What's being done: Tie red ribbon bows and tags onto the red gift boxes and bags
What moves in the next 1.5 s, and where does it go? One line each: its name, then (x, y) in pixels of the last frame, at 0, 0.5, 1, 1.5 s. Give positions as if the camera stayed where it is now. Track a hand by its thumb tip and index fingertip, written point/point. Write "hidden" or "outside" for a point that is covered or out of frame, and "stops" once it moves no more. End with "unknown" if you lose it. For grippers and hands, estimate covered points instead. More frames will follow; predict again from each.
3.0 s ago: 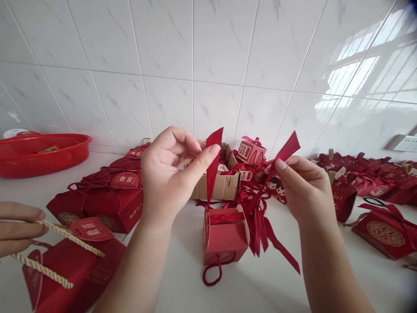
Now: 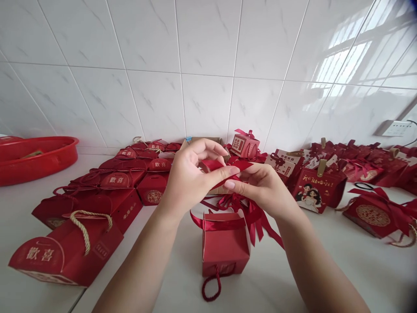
red satin ribbon: (225, 170) (231, 169) (222, 196) (218, 196)
left hand: (241, 169)/(225, 158) (237, 181)/(229, 160) (219, 188)/(225, 180) (229, 176)/(231, 180)
right hand: (225, 186)/(226, 184) (233, 176)/(228, 175) (238, 193)/(223, 202) (236, 189)/(227, 199)

